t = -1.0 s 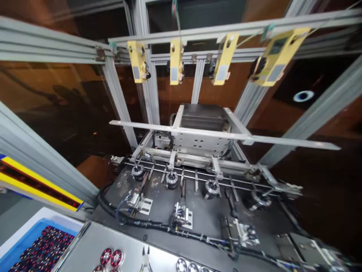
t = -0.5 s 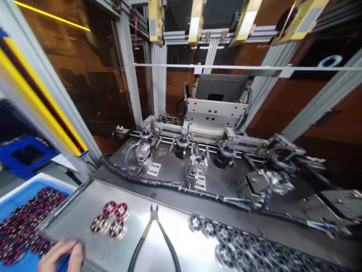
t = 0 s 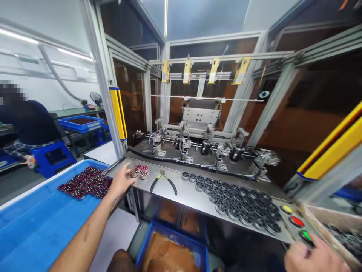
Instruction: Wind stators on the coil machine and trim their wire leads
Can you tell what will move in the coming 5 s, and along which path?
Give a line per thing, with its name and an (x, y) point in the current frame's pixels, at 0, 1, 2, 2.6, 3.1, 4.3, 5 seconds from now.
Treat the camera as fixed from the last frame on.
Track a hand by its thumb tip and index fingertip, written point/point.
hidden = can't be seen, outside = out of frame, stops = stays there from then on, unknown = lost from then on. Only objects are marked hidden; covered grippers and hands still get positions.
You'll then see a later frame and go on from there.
copper-wound stator: (133, 174) (155, 238) outside outside outside outside outside
left hand: (134, 173)/(131, 165) (156, 250)/(147, 216) outside/(173, 268) outside/(181, 261) outside/(182, 259) outside outside

